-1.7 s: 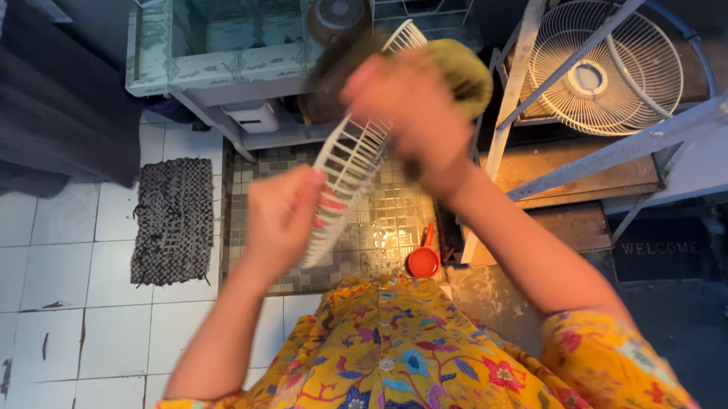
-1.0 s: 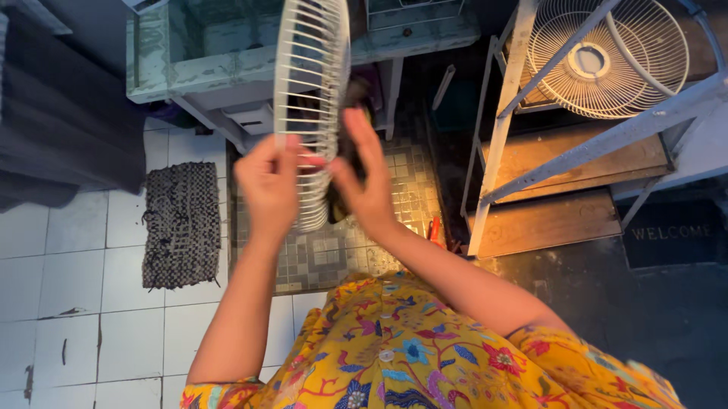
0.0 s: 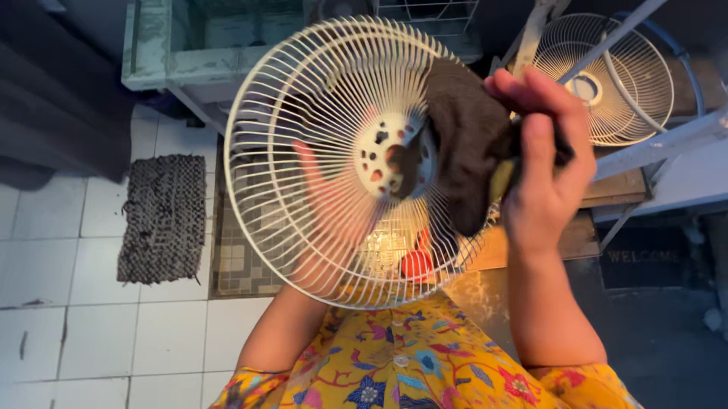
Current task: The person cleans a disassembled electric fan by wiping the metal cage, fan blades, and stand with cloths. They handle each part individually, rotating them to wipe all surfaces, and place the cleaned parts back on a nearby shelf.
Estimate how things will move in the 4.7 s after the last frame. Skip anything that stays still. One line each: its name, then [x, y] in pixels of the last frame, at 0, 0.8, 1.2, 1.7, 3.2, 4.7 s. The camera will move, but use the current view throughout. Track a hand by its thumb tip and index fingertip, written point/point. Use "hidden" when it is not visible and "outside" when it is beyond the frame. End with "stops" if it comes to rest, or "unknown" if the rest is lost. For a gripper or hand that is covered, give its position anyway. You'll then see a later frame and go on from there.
white wire fan cage with perforated hub: [370, 159] [346, 157] [338, 139] [329, 149] [309, 164] [313, 174]
dark brown and olive cloth: [472, 142] [382, 167] [402, 164] [381, 213] [402, 127] [393, 56]
left hand: [327, 158]/[359, 161] [315, 141]/[354, 157] [294, 120]/[339, 141] [270, 120]/[323, 149] [295, 142]/[334, 172] [311, 156]/[335, 180]
right hand: [512, 124]/[504, 91] [389, 207]/[368, 172] [408, 199]/[380, 179] [414, 208]/[388, 191] [400, 120]/[387, 104] [410, 71]/[403, 47]

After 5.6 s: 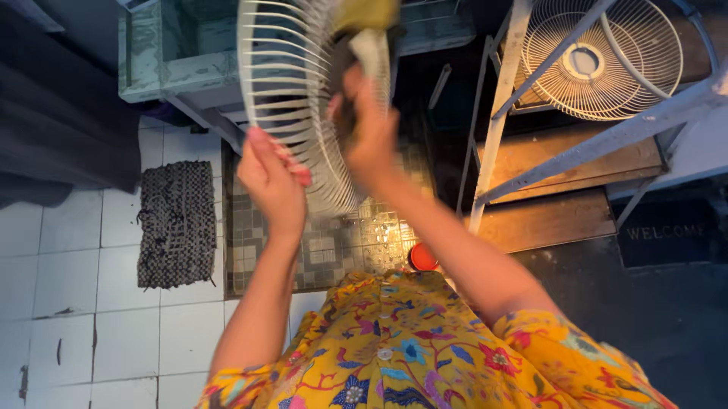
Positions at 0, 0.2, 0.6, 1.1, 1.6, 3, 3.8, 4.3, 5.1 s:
white wire fan cage with perforated hub: [316, 85] [278, 86] [269, 73] [248, 102] [339, 120] [312, 141] [352, 158] [299, 133] [332, 157]
dark brown and olive cloth: [355, 51] [341, 151] [330, 152] [416, 105] [377, 195] [400, 138] [277, 159] [372, 178] [336, 196]
left hand: [247, 138]/[274, 156] [199, 144]/[232, 159] [153, 180]/[203, 191] [104, 201]/[148, 211] [221, 166]/[256, 147] [219, 198]/[222, 168] [257, 188]/[267, 161] [228, 191]/[222, 164] [249, 191]/[258, 168]
right hand: [354, 111]/[361, 79] [338, 188]/[331, 152] [328, 198]/[318, 164] [430, 77]/[408, 65] [380, 195]/[381, 190] [388, 172]/[375, 139] [297, 181]/[267, 150] [371, 200]/[358, 174] [343, 233]/[327, 214]

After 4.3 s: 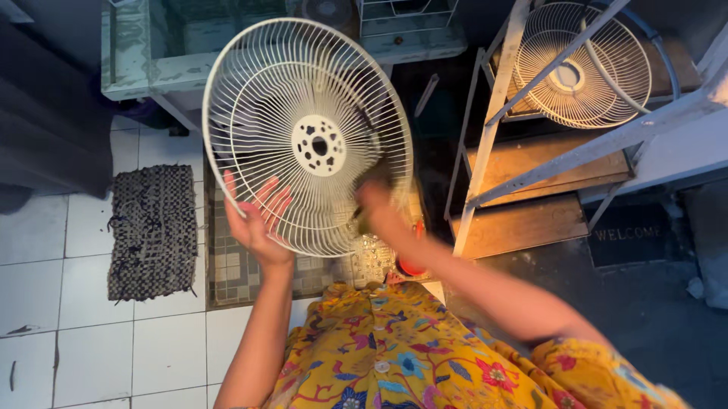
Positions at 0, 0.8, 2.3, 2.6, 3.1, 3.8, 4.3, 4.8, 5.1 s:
white wire fan cage with perforated hub: [312, 141] [337, 165] [586, 269] [679, 252] outside [685, 224] outside outside outside
dark brown and olive cloth: [373, 185] [336, 204] [577, 297] [710, 268] outside outside [635, 393] outside outside
left hand: [242, 201]/[229, 174] [255, 200]/[260, 176] [508, 253]/[513, 240] [599, 227]/[591, 217] [645, 200]/[621, 183] [633, 310]/[592, 280] outside outside outside
right hand: [372, 207]/[359, 181] [345, 241]/[328, 222] [580, 295]/[575, 274] outside/[696, 236] outside outside/[702, 149] [625, 380]/[602, 390] outside outside

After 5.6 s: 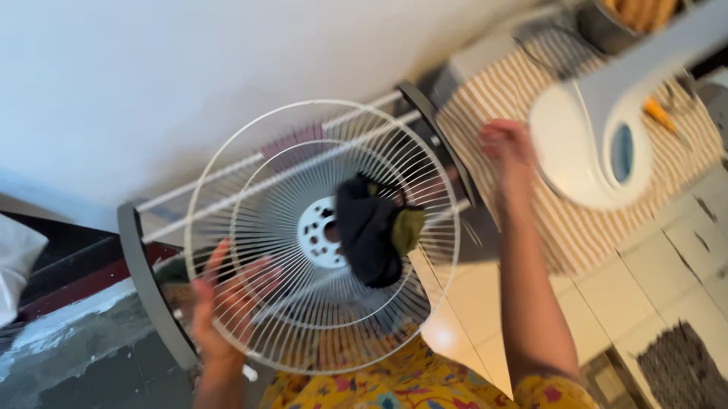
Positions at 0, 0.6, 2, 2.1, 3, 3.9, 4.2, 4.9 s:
white wire fan cage with perforated hub: [325, 234] [306, 208] outside outside outside outside outside outside
dark brown and olive cloth: [375, 231] [356, 198] outside outside outside hidden hidden hidden
purple cloth: [296, 148] [344, 154] outside outside outside outside outside outside
left hand: [194, 279]/[228, 243] [182, 257]/[211, 228] [517, 381]/[527, 382] [520, 399]/[528, 404] outside outside outside outside
right hand: [489, 138]/[484, 131] [363, 147]/[359, 146] outside outside outside outside outside outside

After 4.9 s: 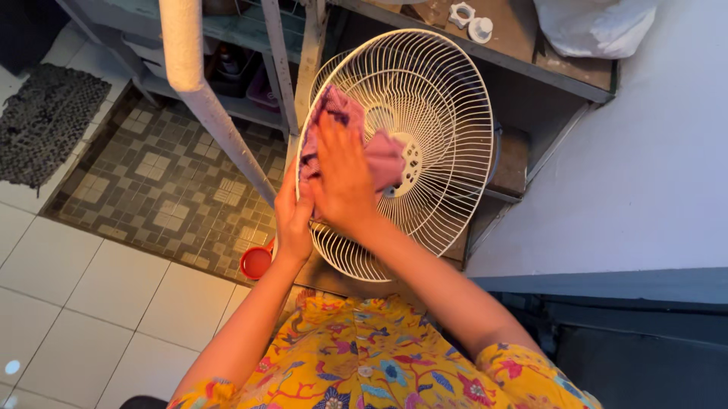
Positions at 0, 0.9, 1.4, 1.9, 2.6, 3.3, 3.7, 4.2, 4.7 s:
white wire fan cage with perforated hub: [395, 157] [346, 100] [426, 120] [371, 123] [366, 177] [346, 109] [340, 109] [343, 119] [344, 140]
purple cloth: [350, 148] [352, 197] [565, 155] [492, 110] [363, 66] [365, 104] [452, 121] [487, 62] [394, 69]
left hand: [309, 183]/[301, 147] [259, 116]/[245, 86] [226, 86]/[279, 73] [246, 137]/[277, 164] [288, 163]/[309, 193] [243, 127]/[269, 158] [230, 134]/[261, 167] [252, 152]/[283, 171] [197, 149]/[228, 186]
right hand: [335, 159]/[344, 120] [318, 247]/[340, 195] [636, 132]/[580, 79] [493, 148]/[498, 95] [350, 93]/[342, 66] [332, 139]/[326, 106] [436, 121]/[439, 98] [392, 103]/[384, 61] [405, 41]/[405, 13]

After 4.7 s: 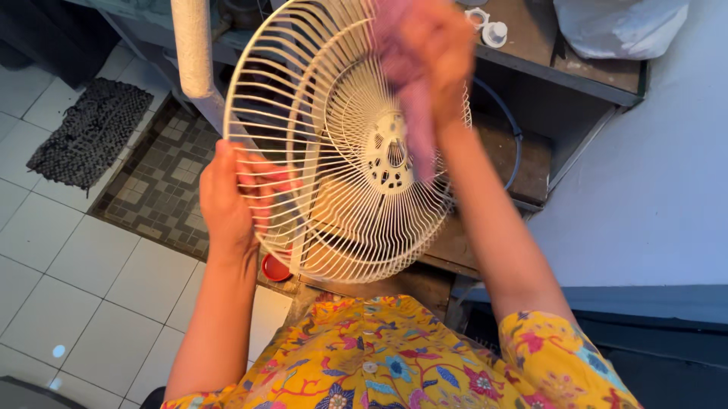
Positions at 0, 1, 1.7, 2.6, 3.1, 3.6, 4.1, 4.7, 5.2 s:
white wire fan cage with perforated hub: [358, 142] [337, 99] [394, 147] [337, 158] [528, 176] [519, 188] [437, 122] outside outside
purple cloth: [409, 74] [432, 109] [428, 263] [401, 225] [476, 228] [404, 195] [529, 210] [528, 83] [515, 11]
left hand: [224, 150]/[251, 184] [179, 128]/[221, 168] [272, 166]/[309, 141] [261, 212]/[254, 169] [363, 203]/[372, 177] [359, 210]/[356, 178] [318, 123]/[323, 104] [402, 35]/[408, 26] [403, 20]/[398, 14]
right hand: [420, 47]/[421, 21] [454, 107]/[476, 70] [436, 269]/[427, 247] [404, 210]/[409, 188] [462, 233]/[465, 205] [461, 242]/[467, 207] [536, 190]/[572, 154] [554, 60]/[558, 50] outside

